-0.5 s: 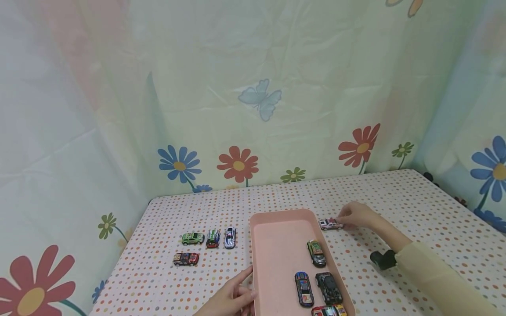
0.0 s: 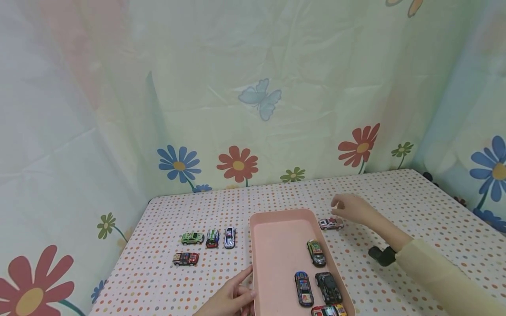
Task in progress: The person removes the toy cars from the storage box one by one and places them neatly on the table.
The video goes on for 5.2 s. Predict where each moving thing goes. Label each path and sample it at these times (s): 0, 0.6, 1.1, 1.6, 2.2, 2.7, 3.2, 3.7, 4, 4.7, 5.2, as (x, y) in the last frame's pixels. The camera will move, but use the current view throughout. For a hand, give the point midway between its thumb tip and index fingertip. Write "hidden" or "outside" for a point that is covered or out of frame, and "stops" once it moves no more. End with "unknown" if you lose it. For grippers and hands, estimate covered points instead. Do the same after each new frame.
olive green toy race car: (316, 253) (316, 253) (316, 251) (316, 252) (318, 252) (316, 246) (327, 218) (336, 224) (335, 232) (337, 237) (337, 238)
right hand: (342, 211) (317, 244) (324, 253) (324, 252) (324, 248) (325, 241) (341, 211) (354, 219) (353, 228) (353, 233) (355, 234)

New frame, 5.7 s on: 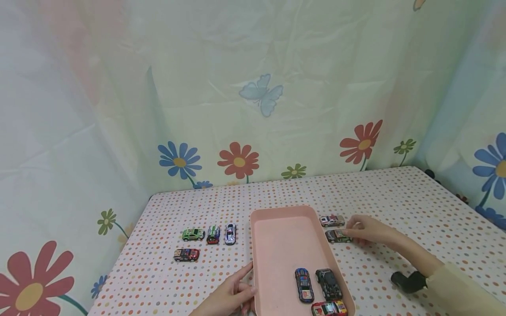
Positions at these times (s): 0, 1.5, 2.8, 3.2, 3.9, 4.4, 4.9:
blue toy car: (304, 285) (304, 285) (303, 285) (304, 283) (306, 281) (308, 281) (315, 258)
right hand: (355, 231) (316, 222) (310, 282) (311, 281) (311, 275) (316, 270) (328, 247)

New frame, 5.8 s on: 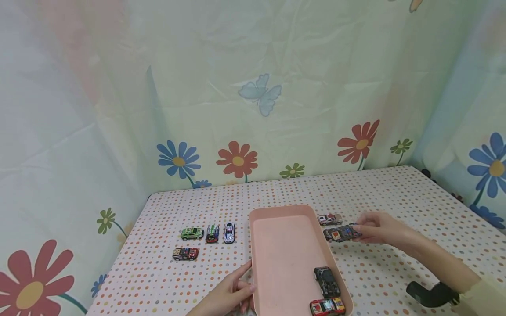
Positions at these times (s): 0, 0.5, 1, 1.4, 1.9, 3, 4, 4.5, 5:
blue toy car: (345, 233) (345, 247) (345, 251) stops
right hand: (364, 229) (363, 243) (366, 247) (368, 248) (356, 230) (331, 282) (333, 283) (333, 279) (333, 273)

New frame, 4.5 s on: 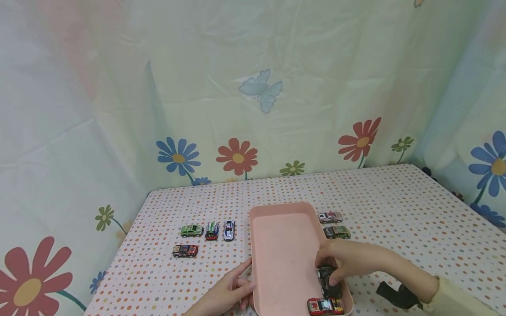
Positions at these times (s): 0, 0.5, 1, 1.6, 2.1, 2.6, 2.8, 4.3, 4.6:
dark toy military vehicle: (329, 281) (331, 283) (332, 283) (333, 282) (332, 281) (334, 239) (339, 228) hidden hidden
right hand: (333, 277) (333, 272) (335, 271) (336, 273) (337, 269) (346, 227) (353, 217) unknown

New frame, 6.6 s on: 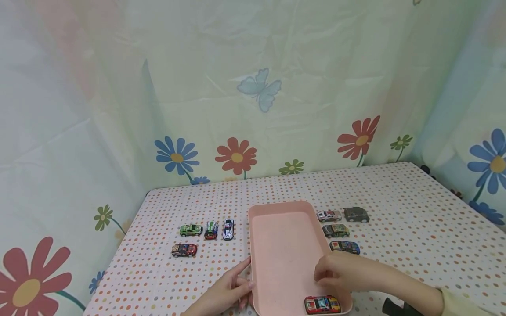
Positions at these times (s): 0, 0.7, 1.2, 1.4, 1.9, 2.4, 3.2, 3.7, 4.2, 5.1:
red and yellow toy car: (323, 305) (321, 304) (321, 305) (321, 304) (315, 304) (307, 307) (300, 298) (306, 267) (324, 241) (365, 224)
right hand: (328, 287) (337, 305) (342, 304) (342, 304) (338, 308) (327, 310) (322, 300) (328, 270) (343, 239) (382, 219)

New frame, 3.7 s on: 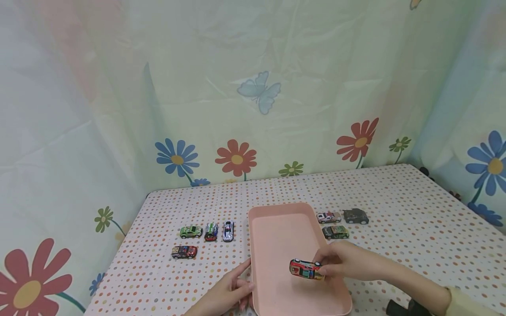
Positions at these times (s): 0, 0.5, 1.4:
red and yellow toy car: (306, 269) (323, 242) (365, 226)
right hand: (328, 272) (342, 240) (381, 220)

